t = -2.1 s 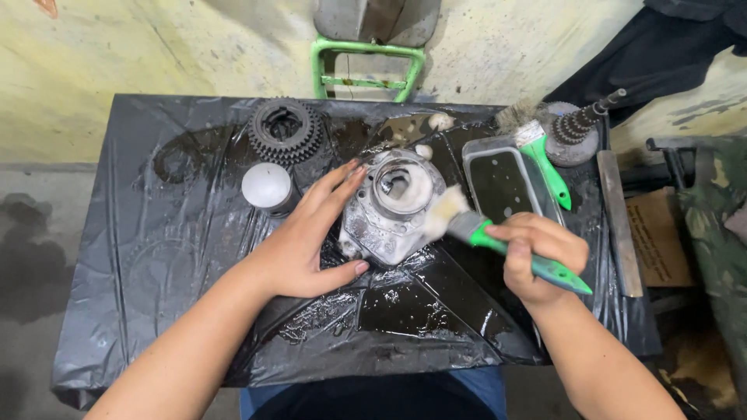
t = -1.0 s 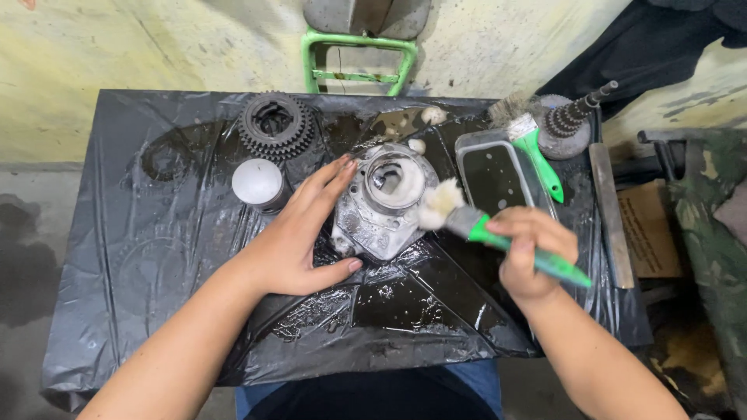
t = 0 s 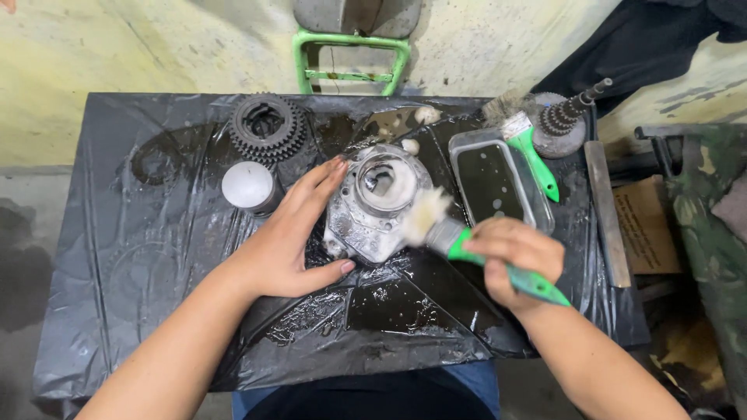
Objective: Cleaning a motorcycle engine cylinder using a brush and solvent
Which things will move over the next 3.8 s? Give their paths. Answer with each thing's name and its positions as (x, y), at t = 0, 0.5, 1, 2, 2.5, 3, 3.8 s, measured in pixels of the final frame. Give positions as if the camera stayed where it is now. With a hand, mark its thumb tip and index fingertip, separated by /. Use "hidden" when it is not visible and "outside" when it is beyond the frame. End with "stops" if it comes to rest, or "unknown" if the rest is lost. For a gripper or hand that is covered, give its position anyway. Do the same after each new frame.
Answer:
green-handled paintbrush: (469, 247) (477, 232) (450, 276) (494, 213) (459, 246) (448, 268) (446, 272)
left hand: (351, 264)/(344, 169) (350, 264)/(344, 170) (351, 263)/(346, 168) (346, 264)/(345, 170) (332, 258)/(342, 163) (324, 250)/(337, 159) (323, 245)/(332, 162)
right hand: (488, 258)/(469, 249) (497, 231)/(478, 229) (440, 296)/(434, 270) (498, 214)/(491, 192) (445, 254)/(443, 230) (448, 286)/(433, 256) (440, 289)/(426, 265)

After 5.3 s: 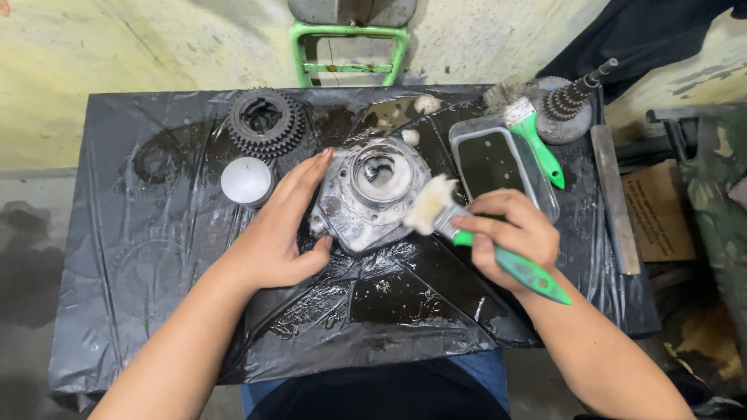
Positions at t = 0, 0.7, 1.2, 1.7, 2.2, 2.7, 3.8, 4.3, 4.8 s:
green-handled paintbrush: (474, 234) (470, 240) (447, 265) (471, 247) (482, 229) (482, 235) (484, 198) (497, 184) (470, 210)
right hand: (478, 230)/(455, 221) (472, 244)/(454, 224) (428, 288)/(425, 253) (455, 257)/(456, 235) (471, 232)/(463, 209) (480, 250)/(466, 211) (488, 213)/(489, 172) (512, 231)/(506, 169) (478, 254)/(487, 188)

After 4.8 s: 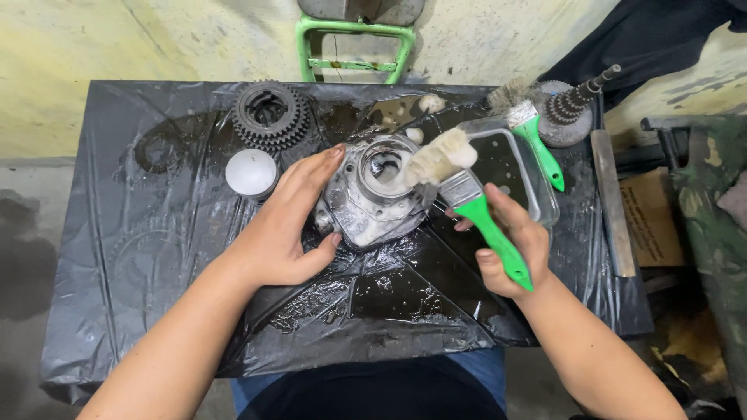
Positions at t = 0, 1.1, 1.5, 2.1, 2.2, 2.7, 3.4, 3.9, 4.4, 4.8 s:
green-handled paintbrush: (474, 209) (464, 242) (485, 205) (498, 192) (495, 192) (475, 201) (488, 199) (511, 165) (480, 177) (469, 190)
right hand: (481, 252)/(491, 188) (476, 267)/(469, 238) (497, 254)/(500, 209) (555, 223)/(514, 198) (547, 222)/(516, 198) (528, 236)/(502, 197) (556, 191)/(511, 203) (558, 195)/(536, 179) (510, 212)/(507, 186) (493, 226)/(489, 206)

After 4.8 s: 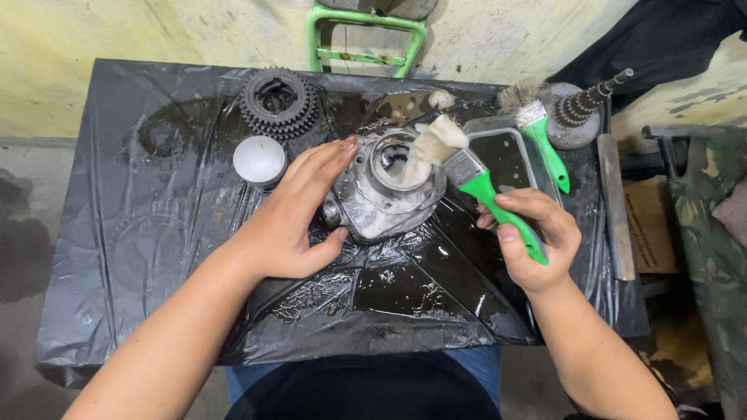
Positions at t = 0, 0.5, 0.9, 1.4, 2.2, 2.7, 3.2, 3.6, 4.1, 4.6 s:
green-handled paintbrush: (480, 187) (456, 209) (462, 204) (469, 192) (453, 240) (446, 238) (482, 215) (490, 211) (524, 179) (496, 182)
right hand: (503, 224)/(499, 204) (479, 250)/(465, 236) (487, 241)/(478, 211) (490, 231)/(488, 202) (488, 252)/(471, 245) (481, 250)/(461, 250) (527, 214)/(509, 219) (552, 217)/(517, 216) (599, 206)/(548, 188) (574, 207)/(518, 189)

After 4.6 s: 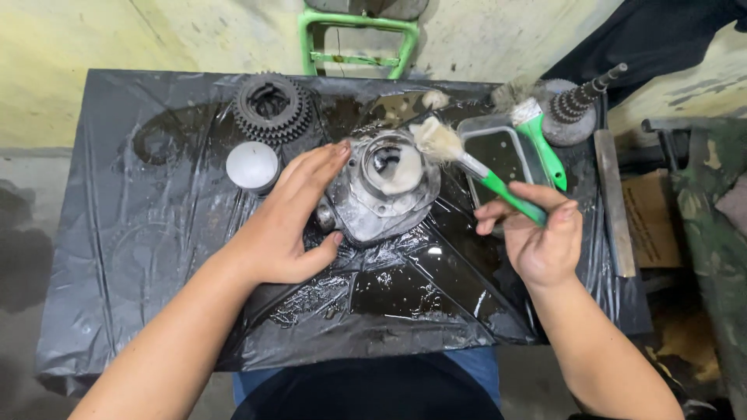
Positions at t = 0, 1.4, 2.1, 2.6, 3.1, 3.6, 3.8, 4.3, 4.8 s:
green-handled paintbrush: (490, 181) (459, 188) (478, 219) (443, 242) (463, 230) (450, 207) (451, 209) (473, 233) (475, 245)
right hand: (569, 205)/(512, 188) (512, 216)/(482, 198) (526, 240)/(501, 235) (484, 263)/(460, 252) (501, 255)/(488, 245) (464, 248)/(470, 228) (476, 272)/(469, 233) (504, 292)/(489, 257) (494, 282)/(490, 259)

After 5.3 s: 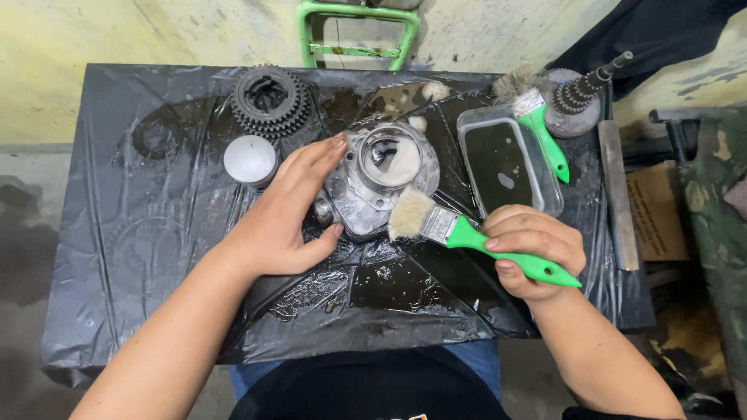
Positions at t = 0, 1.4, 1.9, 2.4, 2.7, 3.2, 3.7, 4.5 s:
green-handled paintbrush: (470, 236) (454, 120) (429, 129) (405, 129) (417, 128) (456, 113) (404, 137) (432, 134)
left hand: (340, 222)/(344, 149) (341, 225)/(338, 146) (341, 226)/(336, 146) (337, 226)/(331, 143) (339, 228)/(331, 144) (337, 226)/(328, 144) (339, 229)/(334, 149) (341, 227)/(333, 148)
right hand: (500, 259)/(490, 246) (406, 87)/(443, 128) (414, 97)/(461, 131) (387, 121)/(407, 137) (413, 128)/(411, 100) (492, 80)/(496, 61) (387, 134)/(411, 124) (445, 123)/(451, 112)

